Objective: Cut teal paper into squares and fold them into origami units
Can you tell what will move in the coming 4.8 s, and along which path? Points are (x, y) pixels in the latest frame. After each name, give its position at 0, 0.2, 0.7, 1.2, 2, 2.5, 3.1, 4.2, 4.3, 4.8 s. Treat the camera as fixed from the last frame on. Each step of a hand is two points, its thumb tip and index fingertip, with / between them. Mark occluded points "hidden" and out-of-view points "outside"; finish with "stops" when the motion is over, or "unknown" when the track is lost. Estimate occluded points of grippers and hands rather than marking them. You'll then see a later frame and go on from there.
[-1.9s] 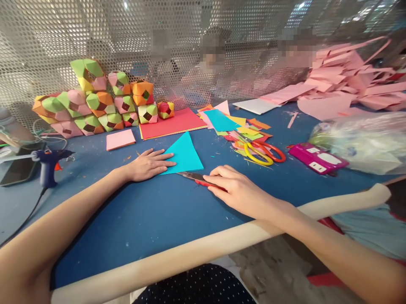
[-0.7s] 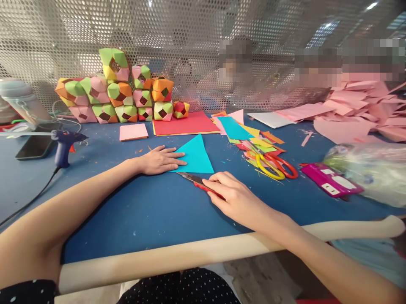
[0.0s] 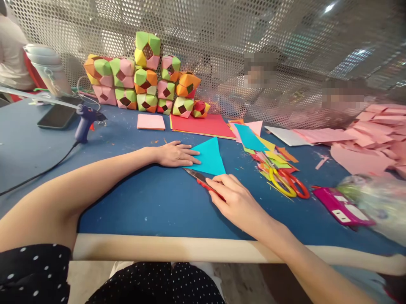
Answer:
teal paper sheet: (206, 158) (206, 158) (206, 158) (206, 158) (206, 158) (206, 158) (206, 158) (200, 152) (201, 151) (211, 149)
red craft knife: (204, 182) (204, 183) (202, 182) (197, 182) (186, 178) (177, 177) (243, 148) (237, 153) stops
teal paper offcut strip: (250, 138) (250, 138) (250, 138) (250, 138) (250, 138) (250, 138) (250, 138) (250, 138) (250, 138) (232, 115)
left hand: (193, 165)/(201, 165) (195, 158)/(202, 155) (182, 161)/(191, 157) (183, 161)/(190, 157) unknown
right hand: (213, 190)/(204, 180) (212, 190)/(202, 181) (210, 189)/(201, 180) (204, 189)/(194, 181) (190, 185)/(183, 177) (186, 187)/(178, 177) (244, 149)/(241, 148) (206, 151)/(204, 152) (204, 152)/(203, 147) (254, 126)/(249, 131)

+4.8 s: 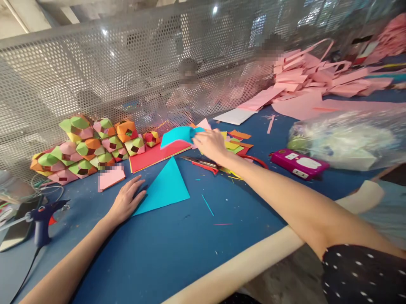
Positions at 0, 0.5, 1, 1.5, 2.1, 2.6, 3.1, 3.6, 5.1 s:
teal paper sheet: (165, 189) (165, 189) (165, 189) (165, 189) (165, 189) (165, 189) (165, 189) (163, 183) (152, 172)
teal paper offcut strip: (181, 135) (236, 128) (232, 131) (199, 137) stops
left hand: (145, 193)/(146, 183) (147, 195)/(149, 186) (146, 195)/(149, 186) (145, 195)/(148, 187) (146, 196)/(149, 188) (147, 195)/(150, 188) (149, 202)/(152, 190) (145, 195)/(149, 190) (130, 178)/(133, 175)
right hand: (193, 143)/(195, 146) (215, 136)/(220, 135) (220, 143)/(226, 139) (208, 147)/(203, 145) (212, 141)/(210, 141) (213, 143)/(208, 145) (189, 167)/(183, 164) (177, 181)/(170, 169) (170, 170)/(171, 167)

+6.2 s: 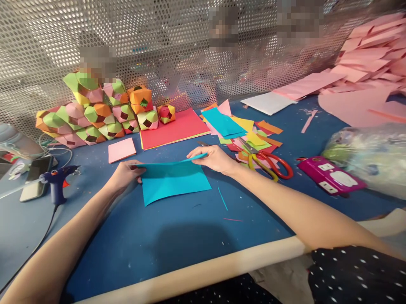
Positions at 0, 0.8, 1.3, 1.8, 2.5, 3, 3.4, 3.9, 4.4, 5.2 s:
teal paper sheet: (174, 177) (167, 182) stops
left hand: (149, 169)/(146, 170) (147, 171)/(146, 170) (146, 175)/(144, 164) (147, 180)/(152, 174) (147, 178)/(151, 174) (146, 185)/(150, 183) (145, 187)/(149, 187) (154, 194)/(153, 198) (162, 194)/(164, 193) (191, 233)/(188, 200)
right hand: (192, 162)/(191, 159) (199, 181)/(185, 181) (199, 177)/(183, 178) (197, 188)/(184, 185) (198, 182)/(187, 182) (198, 184)/(189, 184) (198, 184)/(188, 184) (197, 183)/(188, 182) (198, 183)/(188, 182) (195, 184)/(186, 183)

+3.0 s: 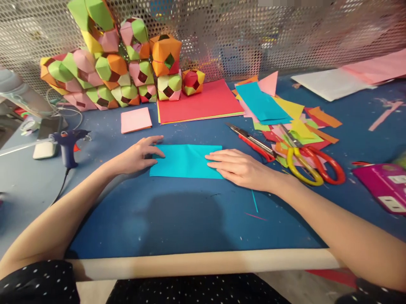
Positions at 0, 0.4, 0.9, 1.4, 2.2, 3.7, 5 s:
left hand: (159, 162)/(164, 160) (158, 163)/(162, 164) (167, 172)/(165, 176) (176, 174)/(178, 173) (207, 219)/(204, 184) (206, 223)/(204, 186) (204, 220)/(204, 186)
right hand: (220, 169)/(207, 167) (220, 170)/(207, 168) (219, 168)/(208, 165) (220, 169)/(208, 166) (216, 169)/(205, 166) (188, 173)/(173, 169) (188, 173)/(175, 158)

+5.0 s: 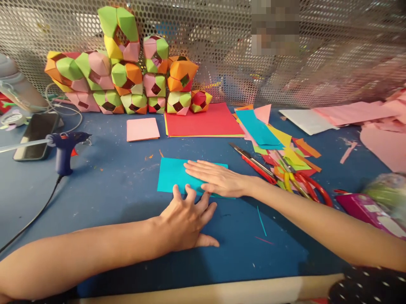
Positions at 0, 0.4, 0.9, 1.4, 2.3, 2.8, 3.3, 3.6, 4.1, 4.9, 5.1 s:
left hand: (219, 244)/(215, 204) (219, 245)/(216, 206) (218, 241)/(216, 204) (217, 237)/(213, 202) (204, 225)/(196, 197) (210, 224)/(202, 194) (217, 235)/(193, 198) (215, 235)/(195, 195) (214, 232)/(194, 197) stops
right hand: (201, 190)/(184, 172) (169, 187)/(154, 165) (218, 185)/(206, 160) (210, 207)/(202, 174) (211, 219)/(202, 180) (211, 220)/(202, 182) (205, 194)/(190, 181) (181, 183)/(166, 171) (178, 182)/(165, 165) (191, 182)/(178, 164) (173, 177)/(158, 162)

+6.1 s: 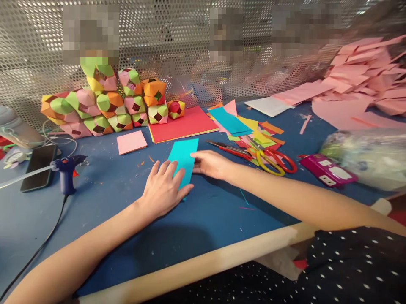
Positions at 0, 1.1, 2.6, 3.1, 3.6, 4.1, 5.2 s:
teal paper sheet: (180, 163) (168, 166) (165, 172) (165, 172) (165, 172) (165, 172) (169, 167)
red craft knife: (232, 151) (226, 148) (227, 150) (227, 150) (227, 150) (227, 150) (221, 150)
left hand: (191, 185)/(183, 173) (180, 176)/(179, 168) (196, 204)/(183, 184) (208, 205)/(194, 184) (208, 203)/(192, 190) (207, 201)/(192, 190) (185, 176)/(177, 157)
right hand: (186, 154)/(184, 161) (232, 148)/(224, 146) (203, 186)/(193, 175) (203, 186)/(192, 176) (203, 187)/(191, 177) (204, 187)/(191, 177) (224, 155)/(219, 148)

